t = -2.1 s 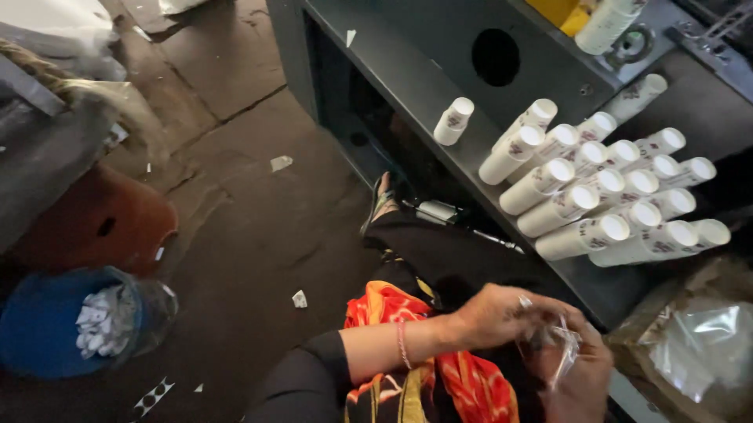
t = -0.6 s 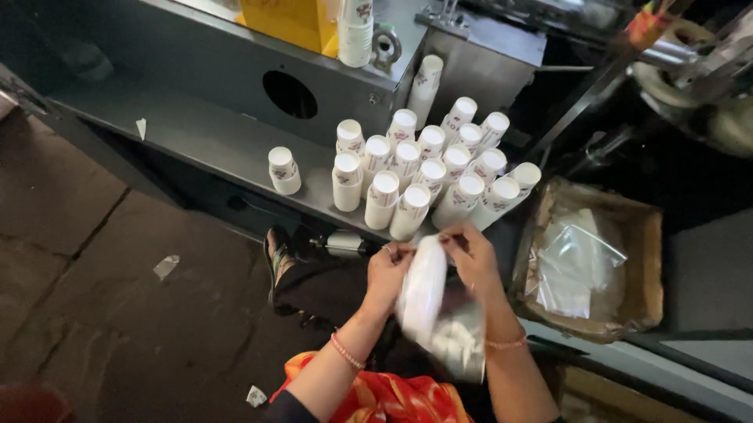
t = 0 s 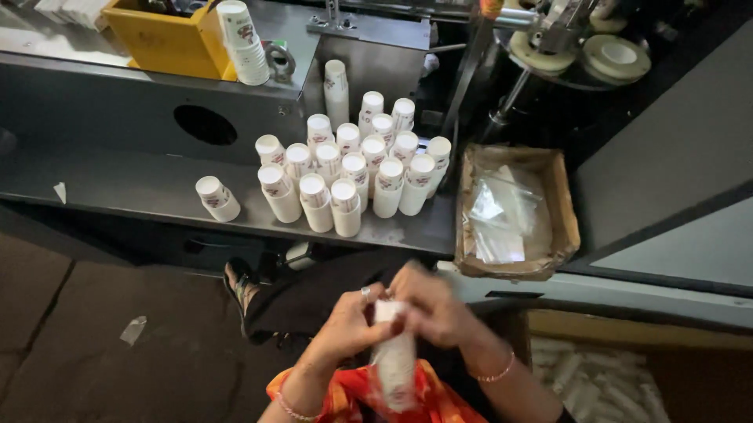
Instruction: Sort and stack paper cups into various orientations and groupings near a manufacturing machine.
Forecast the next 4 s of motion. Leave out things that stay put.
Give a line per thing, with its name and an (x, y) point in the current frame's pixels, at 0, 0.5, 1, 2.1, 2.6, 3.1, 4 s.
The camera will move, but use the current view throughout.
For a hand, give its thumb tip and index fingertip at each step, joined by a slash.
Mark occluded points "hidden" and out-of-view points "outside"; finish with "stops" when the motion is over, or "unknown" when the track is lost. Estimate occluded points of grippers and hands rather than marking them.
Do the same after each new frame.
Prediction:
tall stack of paper cups: (394, 352) (727, 335) hidden hidden hidden hidden hidden
tall stack of paper cups: (388, 188) (388, 188) (388, 188) (378, 202) (362, 228) stops
clear plastic sleeve: (394, 362) (722, 339) hidden hidden hidden hidden hidden
clear plastic sleeve: hidden hidden (450, 293) (408, 321) (405, 329) (420, 345) (443, 323)
left hand: (403, 329)/(399, 311) (550, 391)/(551, 372) (457, 311)/(451, 285) (376, 306)/(380, 304) (389, 313)/(381, 319) (375, 306)/(384, 290) (420, 343)/(418, 342)
right hand: (404, 306)/(407, 304) (477, 226)/(480, 218) (446, 319)/(437, 312) (397, 198)/(400, 188) (397, 296)/(396, 278) (409, 295)/(392, 294) (398, 265)/(401, 270)

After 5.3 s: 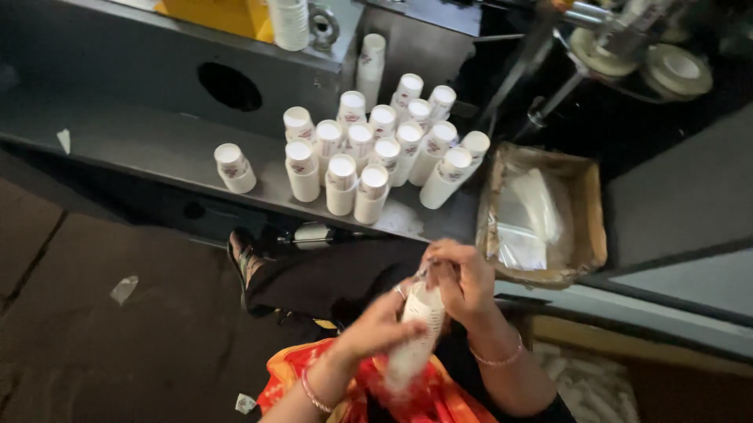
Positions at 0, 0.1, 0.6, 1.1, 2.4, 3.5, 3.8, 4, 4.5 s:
tall stack of paper cups: (414, 335) (417, 339) (418, 361) hidden hidden hidden hidden hidden hidden
clear plastic sleeve: (411, 344) (415, 341) (414, 367) hidden hidden hidden hidden hidden hidden
clear plastic sleeve: hidden hidden hidden hidden (438, 317) (373, 359) (384, 358) (391, 363) (403, 345)
left hand: (419, 311)/(427, 284) (428, 333)/(434, 289) (455, 324)/(447, 315) (430, 277)/(429, 285) (408, 283)/(410, 285) (365, 337)/(370, 344) (379, 330)/(376, 340) (393, 337)/(383, 351) (379, 317)/(381, 319)
right hand: (432, 261)/(435, 257) (432, 247)/(436, 246) (439, 366)/(441, 334) (574, 291)/(569, 282) (448, 313)/(437, 307) (366, 353)/(375, 344) (385, 346)/(390, 351) (389, 333)/(387, 335) (394, 310)/(400, 303)

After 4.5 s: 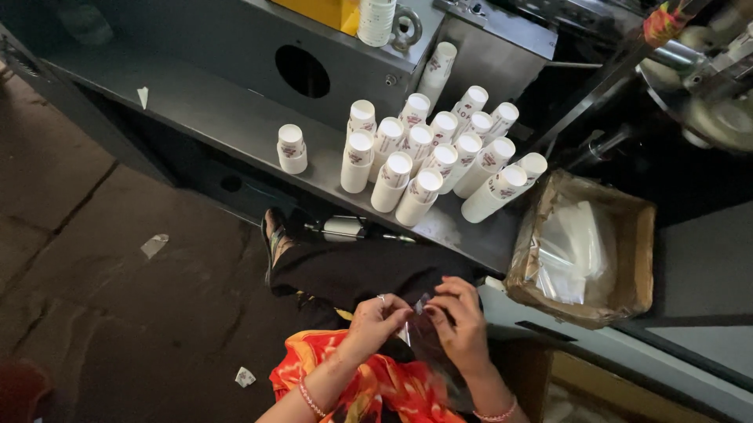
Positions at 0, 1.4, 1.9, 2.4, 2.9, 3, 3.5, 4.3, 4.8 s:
tall stack of paper cups: (494, 194) (494, 194) (494, 194) (494, 194) (454, 208) (451, 220) (428, 316) (620, 302) hidden
clear plastic sleeve: (428, 343) (451, 330) (444, 323) (449, 338) (508, 200) (481, 200) (427, 322) (631, 312) hidden
left hand: (406, 311)/(407, 314) (429, 299)/(445, 291) (432, 274)/(439, 267) (445, 313)/(437, 309) (432, 207)/(435, 206) (424, 222)/(425, 219) (436, 236)/(438, 231) (585, 299)/(586, 296) (527, 287)/(527, 282)
right hand: (428, 306)/(434, 301) (482, 209)/(487, 195) (464, 278)/(461, 281) (442, 269)/(442, 269) (474, 179)/(469, 180) (460, 205)/(456, 199) (445, 259)/(443, 254) (549, 233)/(558, 225) (548, 171)/(544, 149)

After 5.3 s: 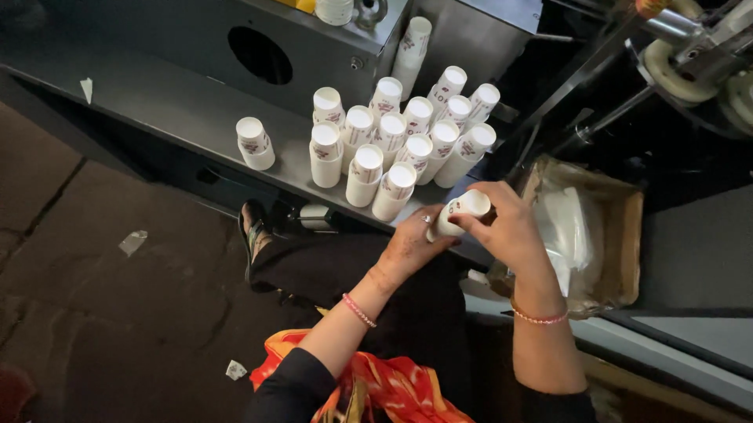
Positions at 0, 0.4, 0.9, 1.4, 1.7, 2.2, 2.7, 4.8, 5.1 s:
tall stack of paper cups: (461, 214) (458, 220) (460, 217) (437, 223) (428, 221) (397, 207) stops
short stack of paper cups: (255, 143) (255, 143) (255, 143) (255, 143) (255, 143) (258, 140) (370, 259) (244, 139) (244, 139)
single white paper cup: hidden hidden hidden (493, 201) (472, 210) (459, 222) (452, 223) stops
clear plastic sleeve: hidden hidden hidden hidden hidden hidden hidden (554, 205) (496, 249)
left hand: (457, 243)/(448, 207) (452, 243)/(446, 212) (454, 242)/(444, 213) (439, 240)/(430, 217) (358, 230)/(354, 215) (279, 152)/(248, 135) (380, 278)/(371, 241) (456, 321)/(453, 286) (426, 316)/(423, 290)
right hand: (455, 219)/(469, 192) (453, 228)/(469, 203) (459, 227)/(475, 197) (485, 210)/(505, 190) (458, 222)/(469, 191) (444, 221)/(455, 187) (374, 276)/(384, 254) (546, 221)/(547, 217) unknown

